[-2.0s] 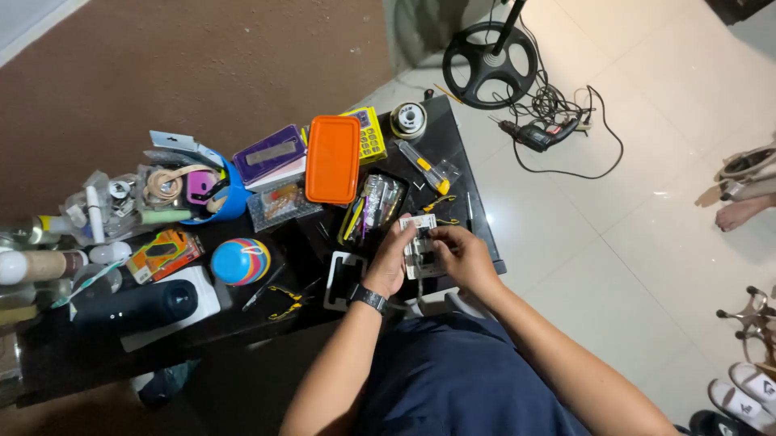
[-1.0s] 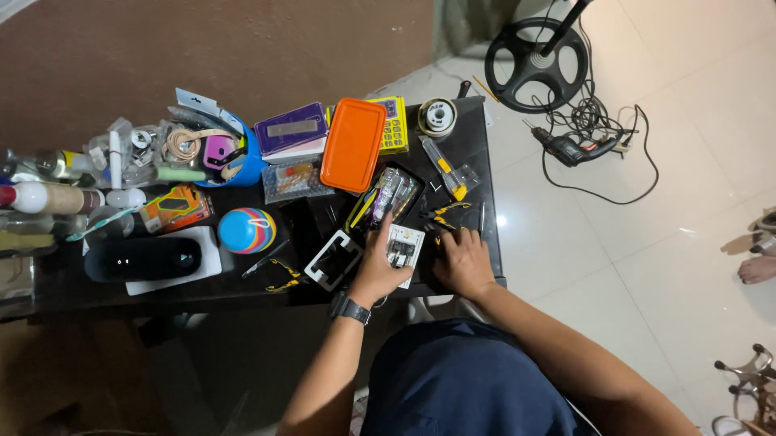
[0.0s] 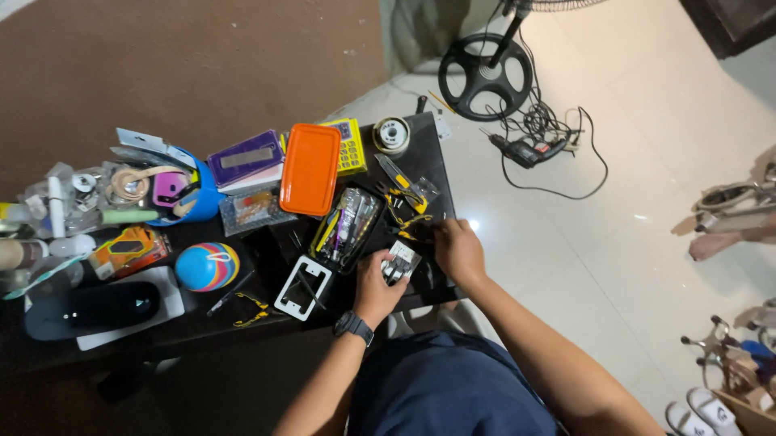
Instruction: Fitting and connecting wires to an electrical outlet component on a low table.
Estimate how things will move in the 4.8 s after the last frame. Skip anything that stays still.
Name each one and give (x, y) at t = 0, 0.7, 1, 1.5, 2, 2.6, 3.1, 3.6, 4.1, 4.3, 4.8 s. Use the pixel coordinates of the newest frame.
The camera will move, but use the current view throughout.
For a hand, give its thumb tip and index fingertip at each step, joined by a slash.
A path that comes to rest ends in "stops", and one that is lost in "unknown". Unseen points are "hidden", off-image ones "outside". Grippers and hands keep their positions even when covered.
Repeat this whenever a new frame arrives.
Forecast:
white electrical outlet: (400, 262) (409, 256) (411, 253) (409, 255) (407, 253) (411, 250) (409, 246) (411, 249) (414, 252) (413, 256) (415, 260)
thin dark screwdriver: hidden (440, 271) (438, 266) (438, 261) (418, 241) (418, 235) (414, 233) hidden hidden hidden (440, 259)
left hand: (406, 281)/(391, 259) (411, 273)/(405, 256) (408, 269)/(404, 260) (406, 267)/(404, 265) (406, 265)/(401, 265) (411, 262)/(407, 263) (408, 261)/(404, 260) (411, 264)/(408, 256) (406, 263)/(404, 257) (406, 269)/(403, 263) (410, 269)/(402, 267)
right hand: (436, 235)/(438, 228) (448, 286)/(448, 271) (450, 284)/(446, 266) (448, 264)/(441, 258) (435, 257)/(432, 257) (437, 253)/(436, 257) (432, 249)/(430, 253) (436, 261)/(436, 267) (436, 263)/(435, 267) (444, 255)/(442, 259) (446, 268)/(444, 259)

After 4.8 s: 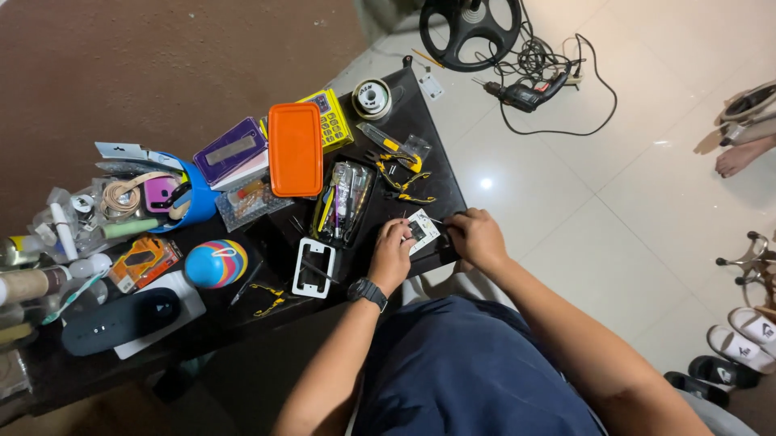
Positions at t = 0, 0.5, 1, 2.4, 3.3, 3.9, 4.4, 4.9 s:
white electrical outlet: (420, 230) (415, 231) (411, 234) (407, 238) (409, 238) (408, 239) (410, 238) (404, 238)
thin dark screwdriver: (444, 224) (419, 214) stops
left hand: (416, 240)/(408, 240) (411, 244)/(406, 242) (412, 247)/(408, 245) (402, 239)/(404, 240) stops
right hand: (452, 231)/(449, 224) (421, 245)/(421, 239) (417, 243)/(419, 240) (415, 241)/(422, 237) (418, 237)/(418, 236) (418, 240)/(421, 240) (430, 240)/(425, 228) (415, 251)/(411, 234)

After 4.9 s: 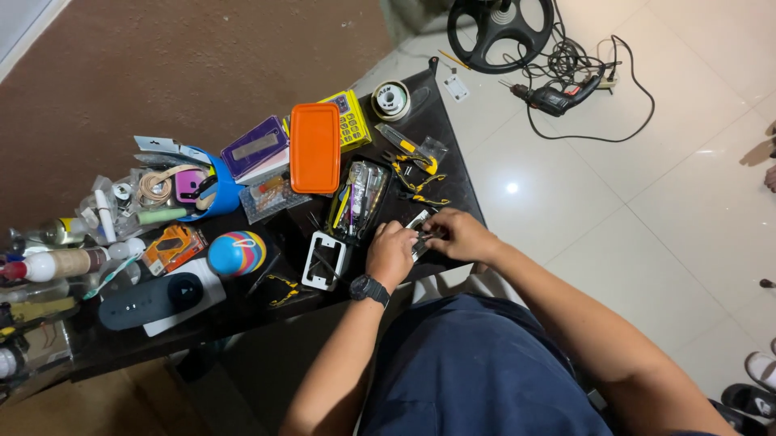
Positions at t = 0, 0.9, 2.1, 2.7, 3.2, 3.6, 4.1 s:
right hand: (430, 247)/(427, 230) (433, 231)/(436, 230) (436, 235)/(438, 240) (451, 218)/(449, 224) (428, 244)/(425, 244) (418, 242)/(415, 244) (420, 240)/(418, 242)

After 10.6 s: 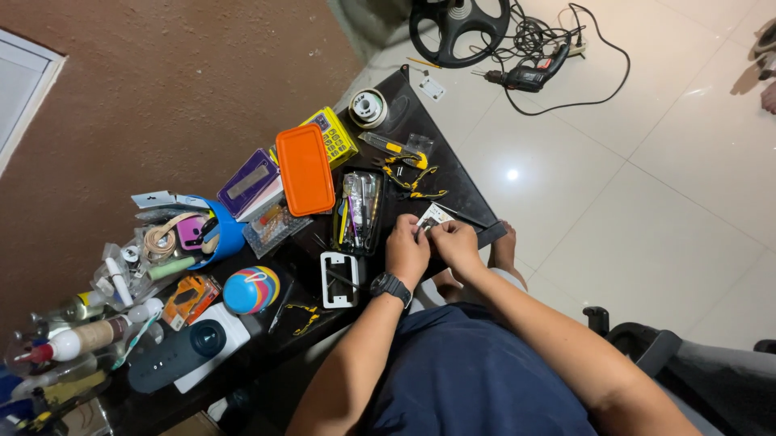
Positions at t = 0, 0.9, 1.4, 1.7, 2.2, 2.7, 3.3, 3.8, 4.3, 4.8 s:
left hand: (421, 233)/(416, 222) (420, 238)/(410, 218) (418, 238)/(411, 220) (418, 238)/(410, 221) (419, 238)/(413, 222) (420, 236)/(416, 223) (425, 225)/(425, 213) (428, 223)/(429, 217) (431, 221)/(426, 223) (422, 229)/(425, 220)

